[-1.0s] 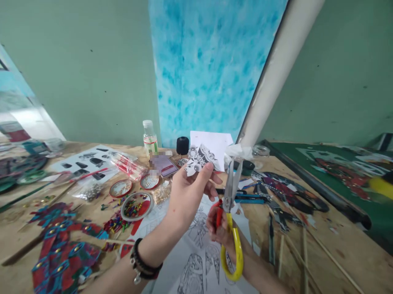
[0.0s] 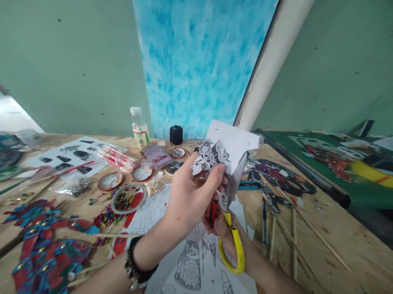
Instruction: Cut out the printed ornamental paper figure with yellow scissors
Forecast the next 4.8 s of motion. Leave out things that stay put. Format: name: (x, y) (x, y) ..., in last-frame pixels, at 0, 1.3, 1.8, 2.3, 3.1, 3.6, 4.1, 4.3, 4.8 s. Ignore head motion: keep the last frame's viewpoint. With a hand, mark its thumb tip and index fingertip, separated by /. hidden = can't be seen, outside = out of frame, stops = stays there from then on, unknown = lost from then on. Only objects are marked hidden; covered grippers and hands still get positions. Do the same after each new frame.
printed ornamental paper figure: (218, 153) (224, 154) (222, 151) (219, 155) (218, 153) (218, 152) (219, 151) (222, 149) (229, 152)
left hand: (224, 166)/(218, 171) (227, 168)/(220, 178) (225, 166)/(218, 175) (228, 168)/(221, 179) (227, 166)/(221, 177) (224, 165)/(219, 175) (223, 164)/(217, 174) (221, 162)/(211, 179) (220, 157)/(207, 166)

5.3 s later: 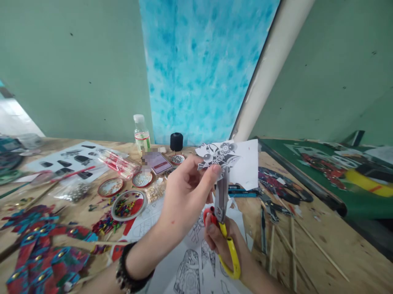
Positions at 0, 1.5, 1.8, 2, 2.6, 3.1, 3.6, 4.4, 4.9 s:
printed ornamental paper figure: (226, 158) (219, 158) (220, 159) (221, 159) (218, 159) (220, 159) (220, 159) (220, 166) (220, 170)
left hand: (219, 166)/(207, 173) (222, 169)/(213, 184) (223, 172)/(214, 184) (221, 171)/(213, 184) (217, 171)/(208, 183) (218, 172)/(208, 184) (218, 171)/(208, 183) (223, 164)/(215, 171) (226, 172)/(226, 169)
right hand: (205, 222)/(209, 235) (210, 222)/(210, 240) (211, 224)/(212, 243) (211, 226)/(211, 239) (210, 223)/(207, 228) (208, 221)/(211, 232) (207, 221)/(208, 232) (214, 224)/(210, 233) (209, 227)/(205, 233)

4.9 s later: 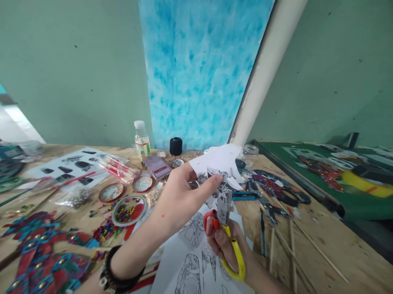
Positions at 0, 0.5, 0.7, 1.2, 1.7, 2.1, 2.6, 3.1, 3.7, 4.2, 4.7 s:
left hand: (224, 176)/(223, 172) (223, 177)/(224, 174) (222, 176)/(223, 176) (216, 173)/(214, 176) (217, 176)/(214, 180) (216, 177)/(214, 178) (214, 172)/(208, 181) (212, 172)/(205, 180) (215, 173)/(208, 181) (217, 170)/(208, 167) (213, 165)/(201, 180)

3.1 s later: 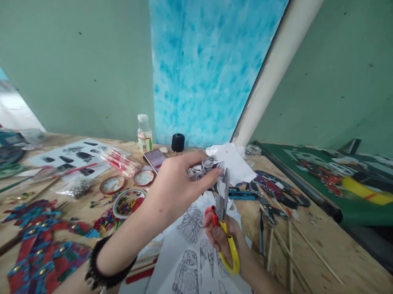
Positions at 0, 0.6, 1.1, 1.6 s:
left hand: (218, 168)/(211, 177) (221, 170)/(214, 177) (224, 167)/(214, 164) (221, 162)/(206, 177)
right hand: (212, 225)/(206, 225) (210, 222)/(208, 230) stops

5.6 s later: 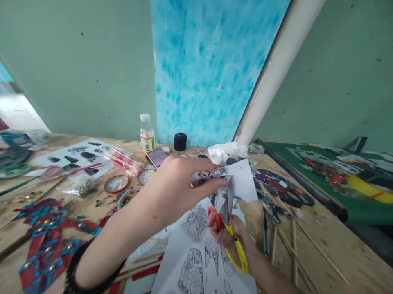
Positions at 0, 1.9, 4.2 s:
printed ornamental paper figure: (225, 179) (232, 178) (224, 192)
left hand: (220, 180)/(211, 190) (220, 169)/(217, 166) (219, 185)/(206, 196)

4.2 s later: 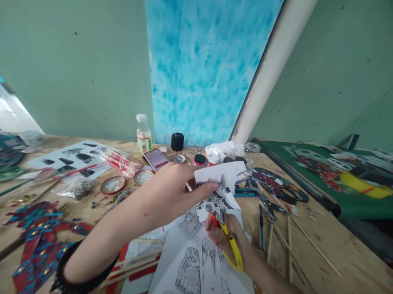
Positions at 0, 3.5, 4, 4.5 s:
left hand: (213, 184)/(201, 195) (213, 179)/(193, 192) stops

